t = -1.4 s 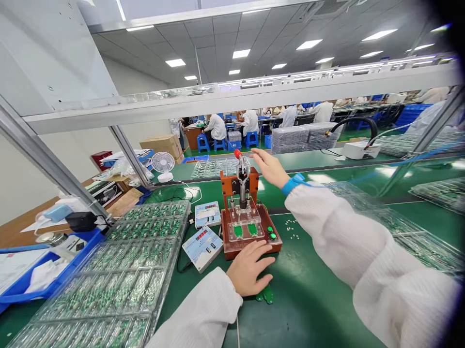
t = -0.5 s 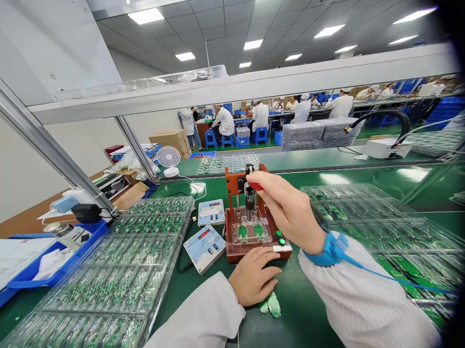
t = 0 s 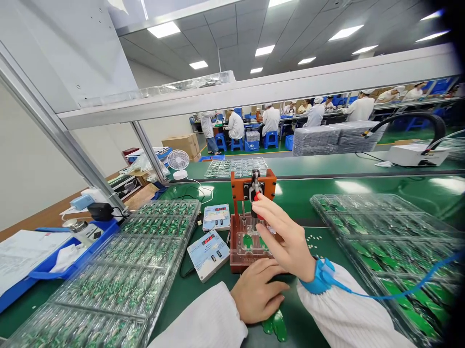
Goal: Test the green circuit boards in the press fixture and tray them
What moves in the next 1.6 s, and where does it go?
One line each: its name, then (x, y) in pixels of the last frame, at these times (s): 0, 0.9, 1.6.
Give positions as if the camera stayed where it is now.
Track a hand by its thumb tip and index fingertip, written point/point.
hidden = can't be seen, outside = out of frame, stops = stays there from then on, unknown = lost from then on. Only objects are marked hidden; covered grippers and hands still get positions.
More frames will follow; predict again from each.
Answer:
left hand: (285, 297)/(290, 290) (220, 229)/(222, 223) (219, 257)/(221, 223)

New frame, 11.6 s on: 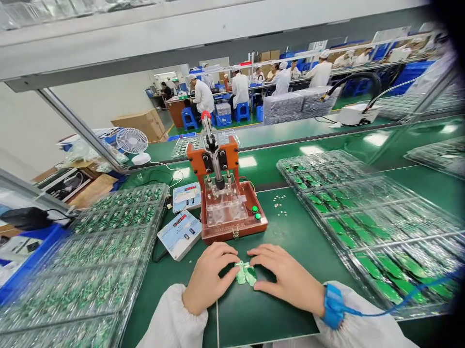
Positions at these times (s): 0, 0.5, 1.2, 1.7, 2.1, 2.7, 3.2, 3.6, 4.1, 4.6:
red-handled press lever: (206, 116) (206, 116) (206, 116) (206, 116) (206, 116) (199, 130) (186, 158) (205, 174) (205, 172) (211, 173)
green circuit board: (240, 274) (241, 274) (228, 248) (219, 216) stops
green circuit board: (250, 275) (248, 245) (234, 212) (235, 211) (233, 212) (228, 213) stops
left hand: (238, 264)/(241, 263) (241, 284)/(243, 274) (228, 254)/(228, 248) (219, 219)/(219, 217) (219, 219)/(219, 218) (259, 262)/(262, 244) (259, 260)/(259, 247) (258, 257)/(258, 249) (252, 251)/(257, 248) (185, 214)/(188, 205)
right hand: (254, 288)/(250, 269) (249, 256)/(247, 248) (235, 217)/(234, 214) stops

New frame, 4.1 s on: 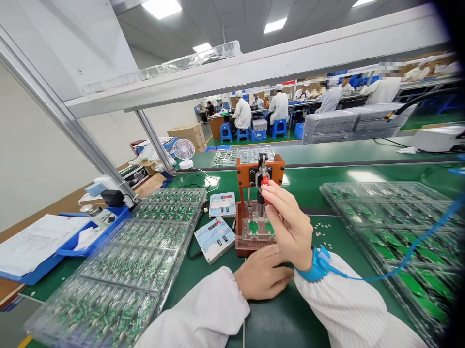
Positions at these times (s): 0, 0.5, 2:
left hand: (289, 277)/(294, 275) (221, 219)/(224, 211) (220, 244)/(223, 210)

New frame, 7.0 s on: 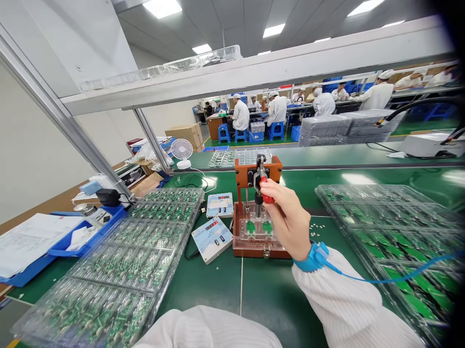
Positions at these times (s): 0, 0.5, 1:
red-handled press lever: (267, 191) (263, 128) (258, 138)
right hand: (268, 204)/(261, 190) (261, 110)/(250, 115) (276, 137)/(275, 135)

